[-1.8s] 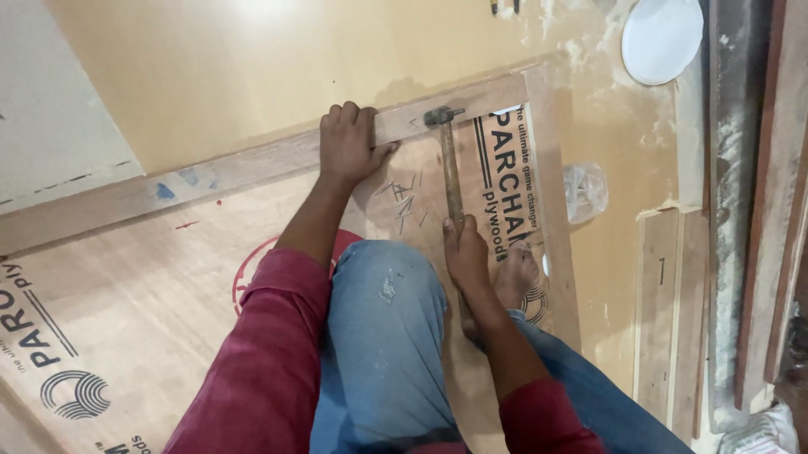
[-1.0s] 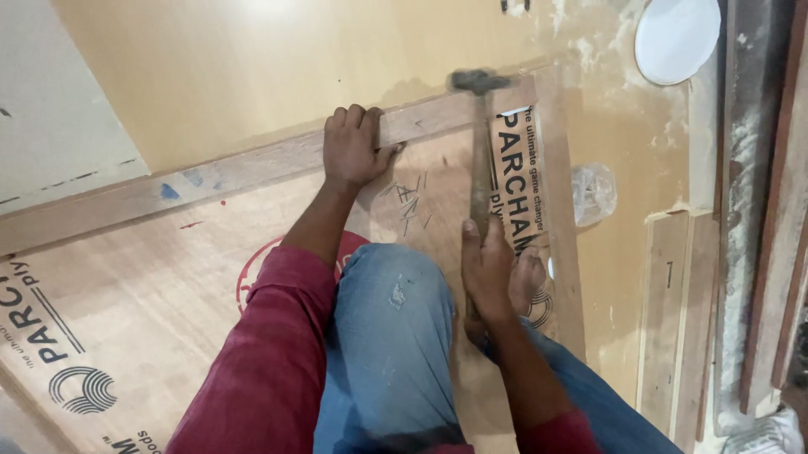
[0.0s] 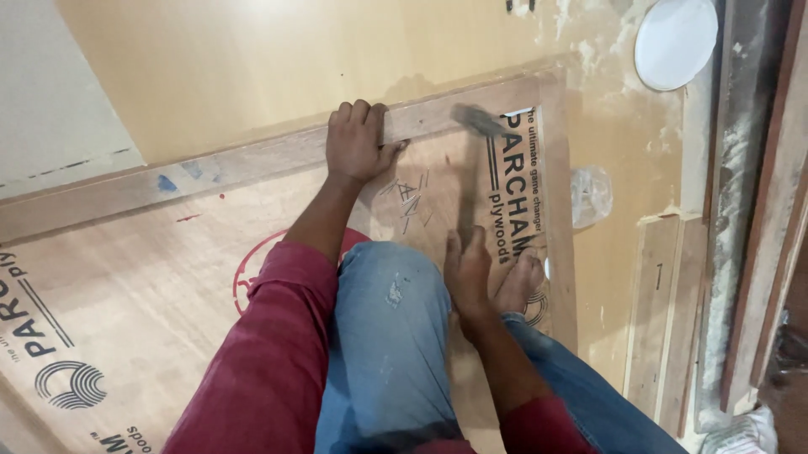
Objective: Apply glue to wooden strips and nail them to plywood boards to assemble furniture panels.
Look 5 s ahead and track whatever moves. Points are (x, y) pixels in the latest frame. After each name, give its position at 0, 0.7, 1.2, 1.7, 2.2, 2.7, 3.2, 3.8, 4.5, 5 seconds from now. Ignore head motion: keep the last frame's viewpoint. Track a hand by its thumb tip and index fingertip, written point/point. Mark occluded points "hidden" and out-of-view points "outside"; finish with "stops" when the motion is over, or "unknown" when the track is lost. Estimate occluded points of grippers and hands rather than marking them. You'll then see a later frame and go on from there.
wooden-handled cross-peen hammer: (467, 208) (485, 218) (461, 191) (465, 191) (468, 181) (424, 185) (341, 190) (333, 192) (351, 177) (341, 195)
left hand: (405, 145)/(384, 112) (404, 146)/(382, 111) (411, 159)/(405, 128) (425, 189)/(421, 181) (389, 191)/(383, 177) (273, 158)/(275, 153) (266, 161)/(265, 159) (268, 168)/(267, 161) (271, 185)/(239, 150) (276, 185)/(242, 148)
right hand: (468, 238)/(468, 240) (455, 231)/(467, 228) (454, 214)/(471, 211) (454, 213)/(470, 210) (456, 213)/(473, 210) (423, 219)/(428, 211) (365, 231)/(383, 223) (365, 227)/(390, 216) (381, 215)/(406, 208) (355, 231)/(377, 207)

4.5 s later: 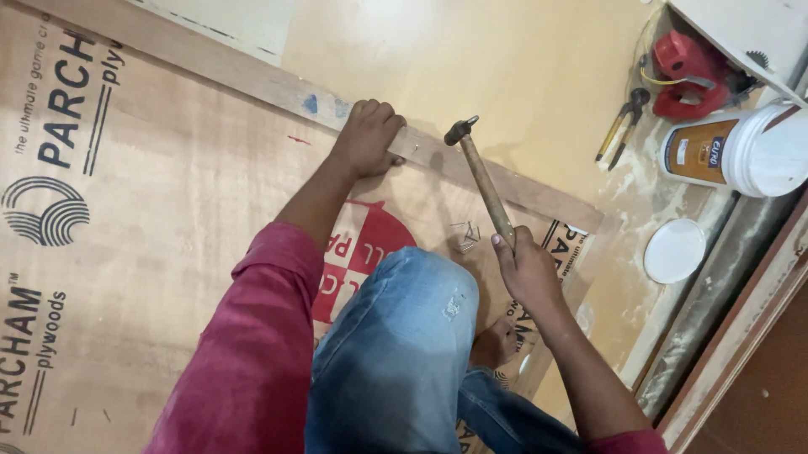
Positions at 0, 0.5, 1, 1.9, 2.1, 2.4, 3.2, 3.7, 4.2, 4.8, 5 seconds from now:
wooden-handled cross-peen hammer: (489, 195) (487, 204) (463, 200) (471, 188) (471, 217) (468, 220) (495, 207) (493, 206) (500, 210) (499, 201) (479, 185)
small steel nail: hidden hidden hidden hidden hidden hidden hidden hidden (433, 217) (331, 116) (311, 96)
left hand: (403, 162)/(402, 122) (404, 164)/(401, 122) (404, 163)/(403, 123) (406, 164)/(404, 124) (405, 165)/(403, 125) (405, 165)/(404, 125) (465, 232)/(470, 225) (473, 238)/(476, 233) (433, 215)/(437, 214) (334, 114)/(339, 103) (305, 92)/(312, 86)
right hand: (498, 236)/(511, 242) (485, 234)/(504, 228) (478, 237)/(496, 237) (473, 235)/(489, 235) (473, 248)/(482, 248) (458, 241)/(470, 241) (503, 237)/(514, 235) (500, 242)/(515, 238) (503, 239)/(516, 236) (500, 235)/(514, 230) (480, 222)/(488, 225)

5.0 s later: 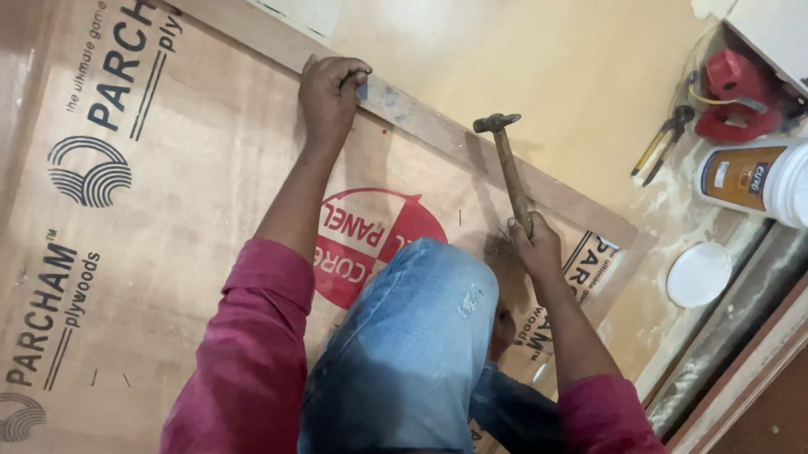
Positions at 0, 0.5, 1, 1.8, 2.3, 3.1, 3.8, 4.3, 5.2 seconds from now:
wooden-handled cross-peen hammer: (514, 187) (428, 144) (382, 118) (384, 100) (402, 115) (221, 53) (167, 40) (365, 89) (442, 104)
small steel nail: (359, 79) (339, 80) (333, 86) (328, 85) (335, 79) stops
left hand: (354, 74)/(363, 69) (331, 73)/(337, 71) (330, 77)/(333, 75) (327, 79)/(327, 78) (324, 90)/(317, 40) (309, 84)/(288, 41) (295, 55)/(284, 37) (313, 92)/(285, 30) (311, 93)/(282, 31)
right hand: (510, 223)/(518, 228) (440, 185)/(448, 172) (406, 152)/(429, 142) (415, 153)/(440, 150) (424, 165)/(447, 159) (301, 113)/(270, 65) (250, 92)/(216, 50) (394, 139)/(411, 133) (410, 151)/(430, 138)

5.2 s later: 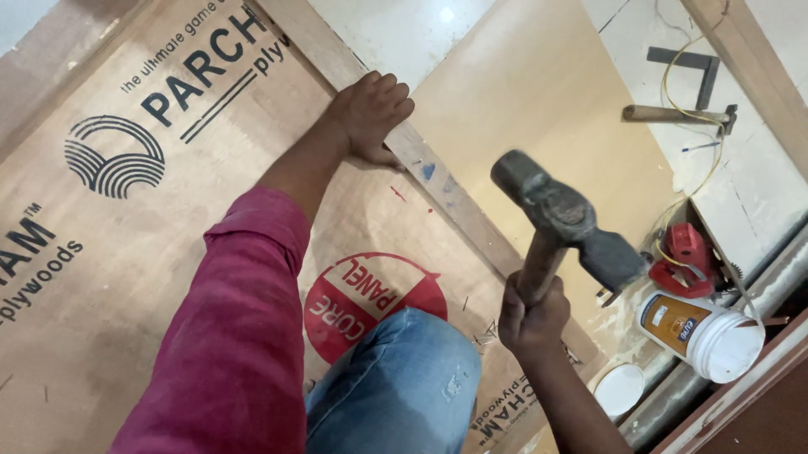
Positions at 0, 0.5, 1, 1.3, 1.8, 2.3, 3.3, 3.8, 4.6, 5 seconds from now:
wooden-handled cross-peen hammer: (545, 252) (469, 219) (478, 202) (471, 220) (483, 235) (489, 243) (518, 246) (450, 206) (407, 145) (397, 140)
left hand: (398, 172)/(393, 110) (397, 170)/(393, 111) (396, 169)/(393, 108) (397, 171)/(394, 109) (400, 176)/(403, 113) (464, 306)/(479, 302) (348, 85)/(343, 66) (341, 72)/(342, 70) (344, 89)/(346, 91) (340, 88)/(344, 92)
right hand: (504, 281)/(520, 272) (486, 272)/(506, 273) (492, 269)/(507, 263) (474, 270)/(489, 271) (482, 278)/(496, 275) (501, 291)/(518, 277) (502, 284)/(508, 292) (447, 247)/(452, 250) (407, 204)/(428, 197) (409, 208)/(431, 202)

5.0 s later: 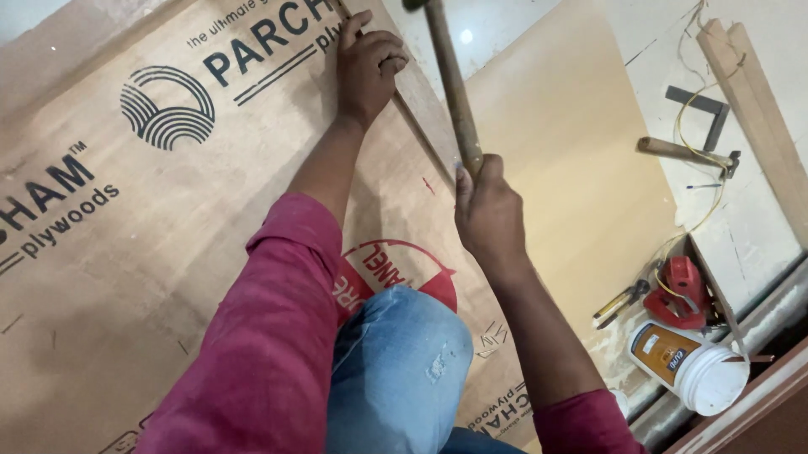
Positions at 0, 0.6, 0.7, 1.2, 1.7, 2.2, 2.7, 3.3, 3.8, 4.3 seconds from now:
wooden-handled cross-peen hammer: (458, 101) (458, 156) (457, 154) (518, 108) (447, 109) (445, 102) (517, 114) (445, 137) (405, 235) (405, 235)
left hand: (396, 55)/(399, 59) (377, 59)/(402, 5) (377, 55)/(399, 8) (382, 58)/(398, 6) (379, 59)/(394, 6) (378, 58)/(392, 10) (378, 64)/(393, 12) (373, 68)/(391, 17) (373, 74)/(388, 39) (469, 216)/(484, 201)
right hand: (461, 168)/(480, 166) (462, 210)/(480, 213) (464, 211)/(481, 213) (478, 171)/(496, 166) (464, 169)/(485, 168) (456, 170)/(477, 169) (471, 182)/(487, 183) (443, 193)/(461, 191) (480, 281)/(481, 281) (514, 344)/(515, 347)

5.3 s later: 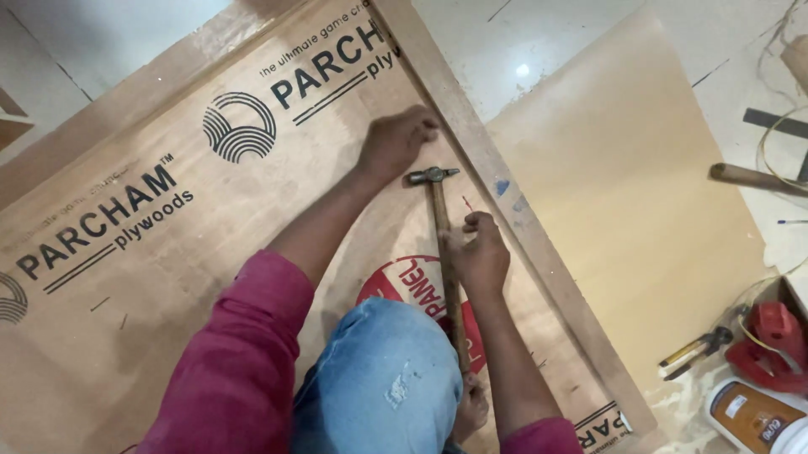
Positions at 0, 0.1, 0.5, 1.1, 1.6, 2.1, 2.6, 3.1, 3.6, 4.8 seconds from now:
wooden-handled cross-peen hammer: (446, 252) (447, 246) (456, 256) (440, 39) outside (467, 86) (469, 112) (459, 127) (484, 132) (452, 100)
small steel nail: (432, 131) (404, 61) outside outside outside outside (360, 3) (369, 9) stops
left hand: (431, 138)/(436, 128) (408, 60)/(408, 59) outside outside outside outside outside (362, 24)/outside (365, 32)/outside (356, 33)/outside
right hand: (444, 235)/(470, 222) (433, 262)/(463, 243) (455, 299)/(454, 288) (437, 89)/(452, 54) (410, 47)/outside (440, 109)/(464, 95) (451, 136)/(483, 142) (456, 142)/(487, 150) (455, 147)/(484, 151) (442, 85)/(449, 104)

